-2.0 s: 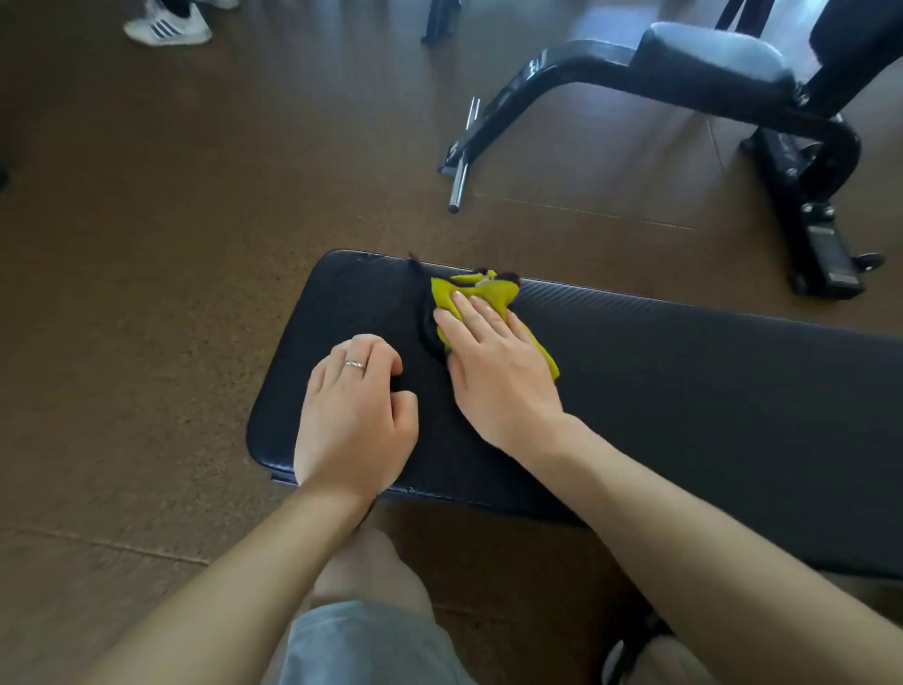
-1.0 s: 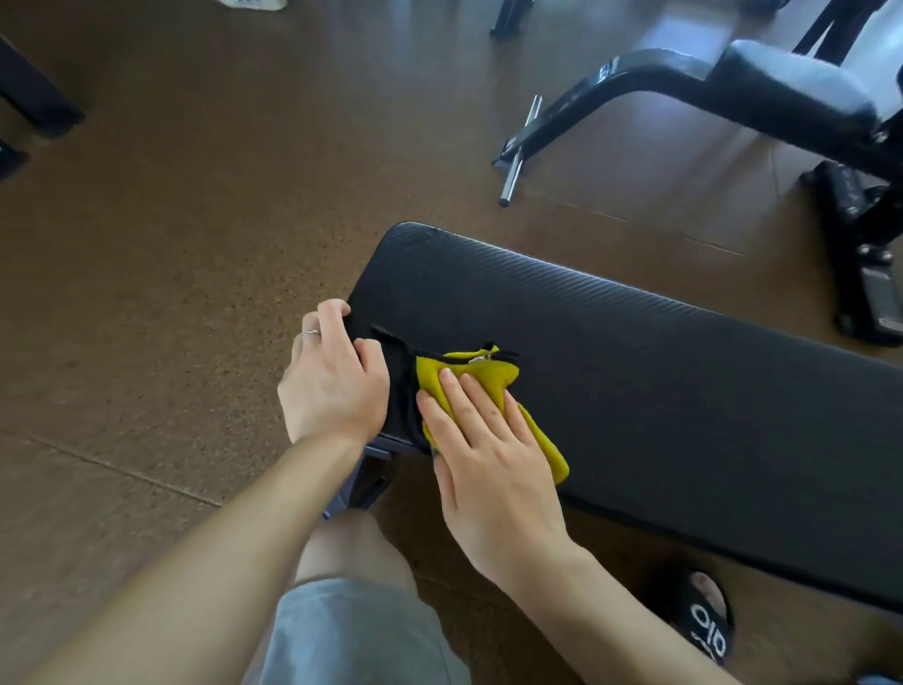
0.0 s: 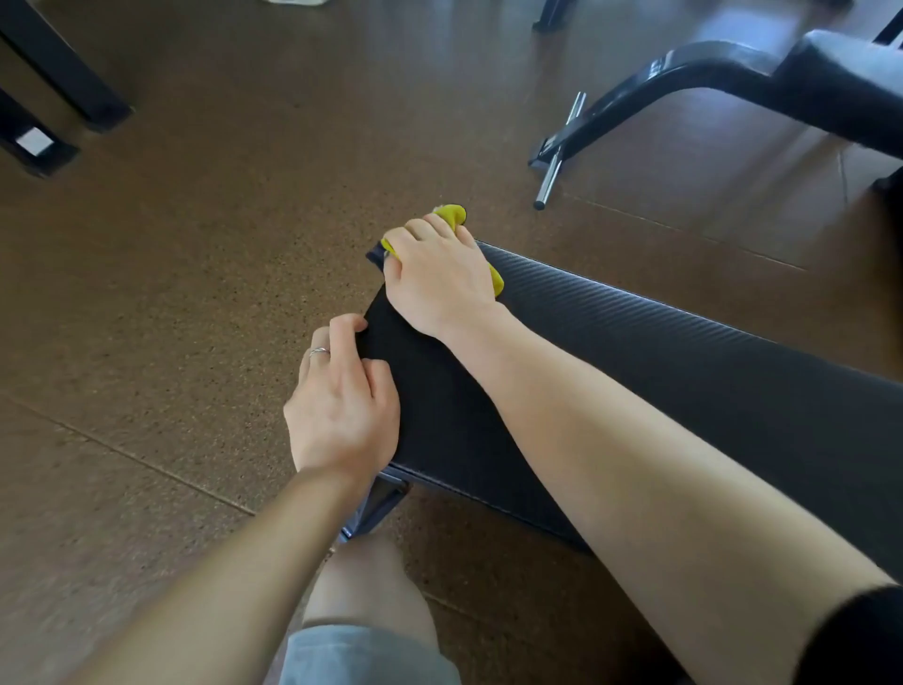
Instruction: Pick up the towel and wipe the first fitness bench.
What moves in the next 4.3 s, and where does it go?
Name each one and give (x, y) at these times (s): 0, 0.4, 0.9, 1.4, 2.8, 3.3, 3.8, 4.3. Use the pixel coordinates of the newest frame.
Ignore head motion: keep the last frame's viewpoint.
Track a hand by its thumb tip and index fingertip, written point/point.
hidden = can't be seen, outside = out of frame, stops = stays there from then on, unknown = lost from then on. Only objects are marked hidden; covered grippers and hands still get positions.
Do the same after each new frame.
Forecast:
yellow and black towel: (440, 244) (593, 287) (514, 254) (511, 439) (434, 369) (431, 263) (728, 331) (466, 415)
left hand: (357, 359)/(359, 327) (360, 360)/(359, 327) (355, 362)/(356, 327) (359, 359)/(359, 329) (313, 352)/(348, 346) (316, 347)/(340, 337) (323, 347)/(345, 353) (323, 347)/(344, 353)
right hand: (396, 258)/(397, 247) (587, 300)/(582, 279) (475, 262)/(478, 235) (480, 495)/(462, 429) (408, 423)/(397, 372) (397, 288)/(395, 261) (704, 349)/(703, 323) (415, 459)/(418, 403)

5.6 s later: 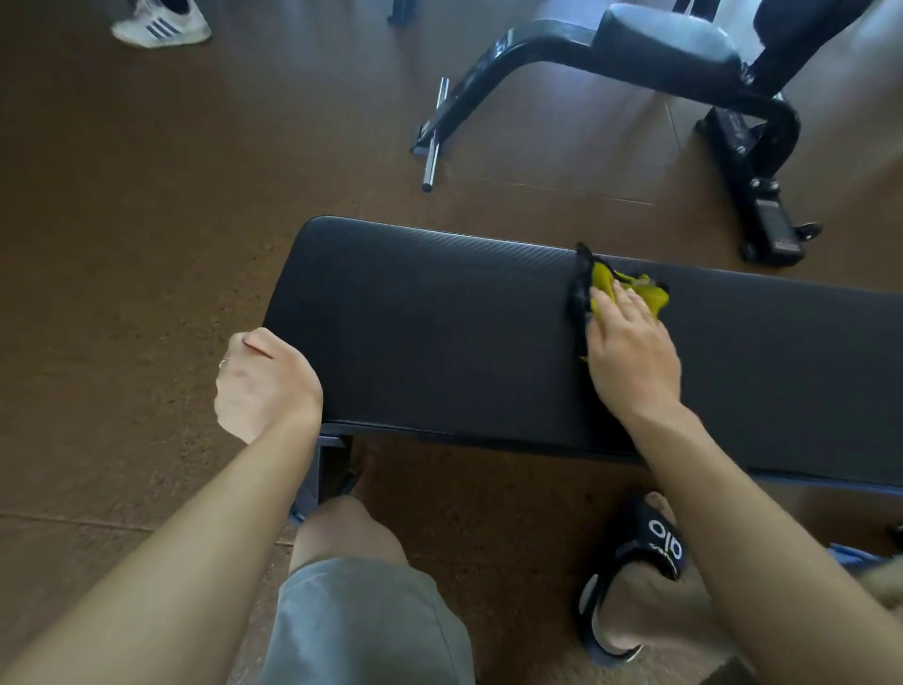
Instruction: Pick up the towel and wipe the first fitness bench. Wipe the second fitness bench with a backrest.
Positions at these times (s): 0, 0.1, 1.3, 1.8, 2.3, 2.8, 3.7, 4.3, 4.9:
yellow and black towel: (621, 297) (629, 329) outside hidden hidden hidden outside outside outside
left hand: (238, 341)/(253, 348) (239, 342)/(252, 347) outside unknown
right hand: (592, 317)/(598, 292) (594, 352)/(602, 327) outside unknown

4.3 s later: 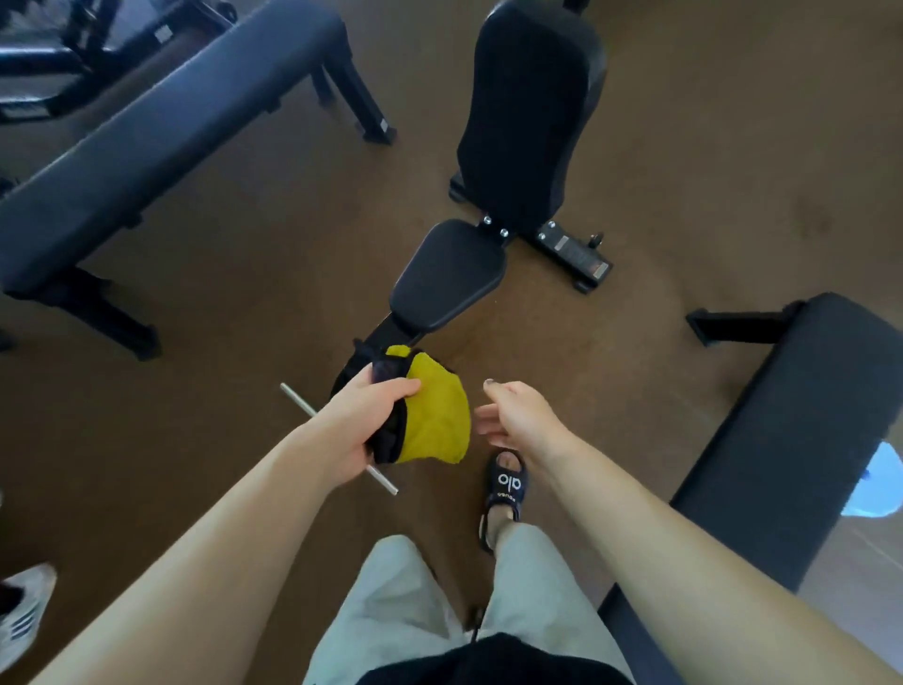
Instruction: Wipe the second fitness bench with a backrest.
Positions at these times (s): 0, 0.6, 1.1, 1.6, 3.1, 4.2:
yellow and black towel: (418, 405) (402, 238) (457, 258) (456, 260) (464, 257) (425, 248)
left hand: (420, 383)/(419, 365) (404, 224)/(403, 217) (468, 281)/(451, 280) (469, 274)/(465, 249) (472, 263)/(477, 241) (419, 248)/(417, 255)
right hand: (483, 381)/(477, 397) (487, 274)/(484, 283) (487, 263)/(492, 254) (483, 258)/(492, 250) (505, 250)/(501, 247) (502, 249)/(499, 248)

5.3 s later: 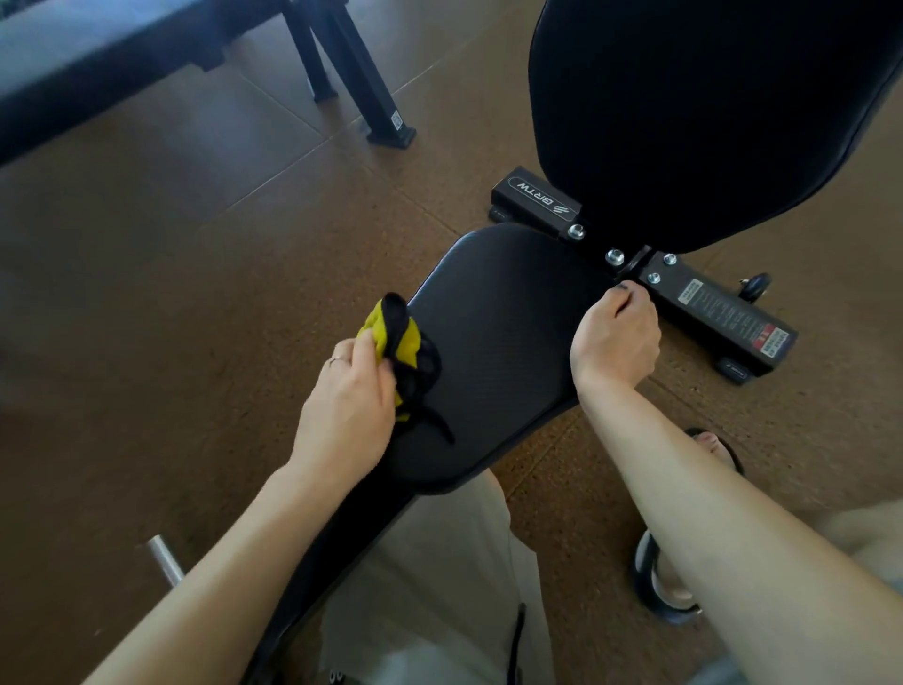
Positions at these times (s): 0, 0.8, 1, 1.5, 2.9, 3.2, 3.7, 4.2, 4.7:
yellow and black towel: (398, 356) (461, 388) (532, 339) (459, 429) (618, 298) (518, 378) (419, 448) (526, 347) (620, 111)
left hand: (380, 361)/(375, 348) (472, 429)/(487, 380) (554, 385)/(557, 338) (456, 475)/(485, 422) (643, 323)/(639, 274) (518, 420)/(517, 379) (409, 461)/(425, 432) (534, 358)/(529, 315) (613, 75)/(616, 69)
right hand: (630, 290)/(627, 281) (618, 280)/(611, 285) (626, 272)/(614, 282) (651, 276)/(610, 279) (687, 309)/(625, 300) (658, 288)/(620, 290) (618, 302)/(641, 299) (630, 289)/(636, 298) outside

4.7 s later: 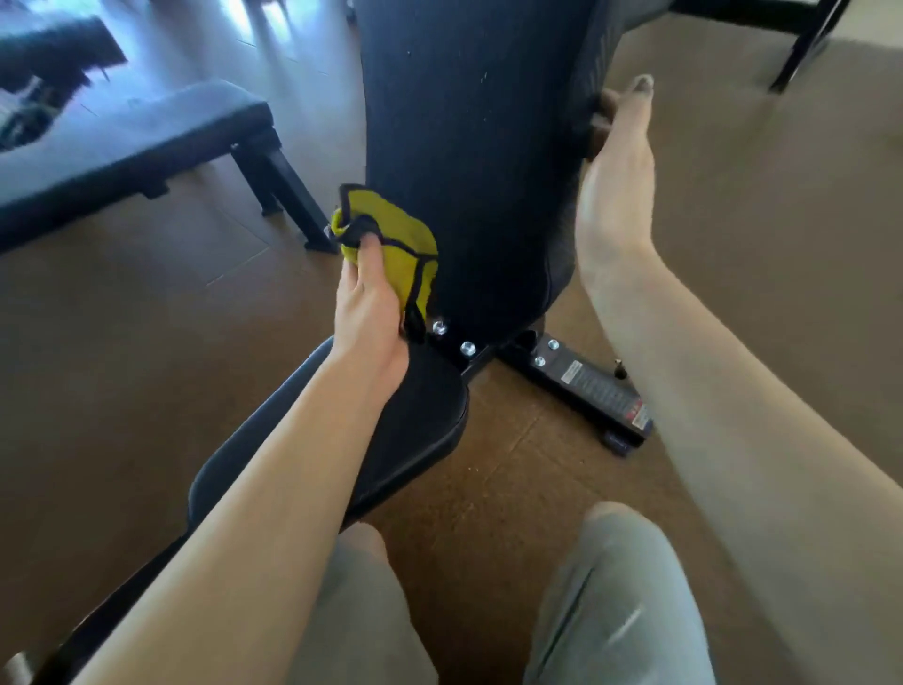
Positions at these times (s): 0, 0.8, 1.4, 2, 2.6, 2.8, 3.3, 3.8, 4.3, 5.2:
yellow and black towel: (391, 254) (481, 100) (382, 41) outside outside outside outside outside outside outside
left hand: (371, 235)/(389, 227) (498, 86)/(484, 99) (392, 30)/(392, 55) outside outside outside outside outside outside outside
right hand: (637, 97)/(602, 105) (604, 106)/(569, 143) outside outside outside outside outside outside outside outside

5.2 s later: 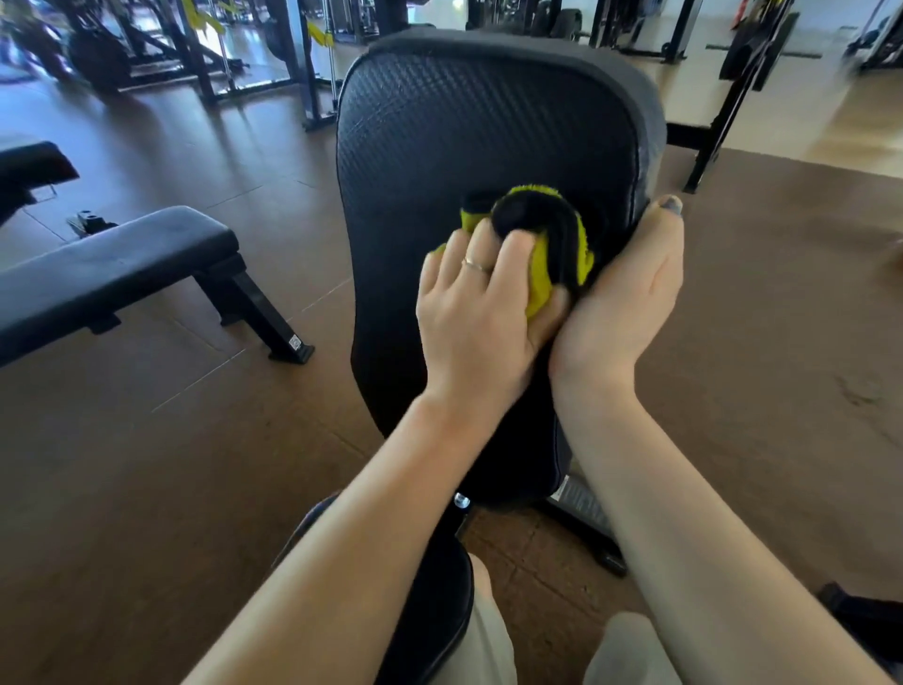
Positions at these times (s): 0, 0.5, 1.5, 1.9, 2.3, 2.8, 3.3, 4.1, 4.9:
yellow and black towel: (522, 251) (446, 194) (370, 106) (476, 164) (449, 244) (425, 315) (403, 356) (337, 305) (353, 398)
left hand: (559, 263)/(525, 249) (473, 183)/(442, 187) (367, 117)/(357, 106) (493, 182)/(471, 155) unknown
right hand: (669, 214)/(634, 252) (656, 218)/(606, 231) (658, 226)/(622, 252) (664, 224)/(634, 255) unknown

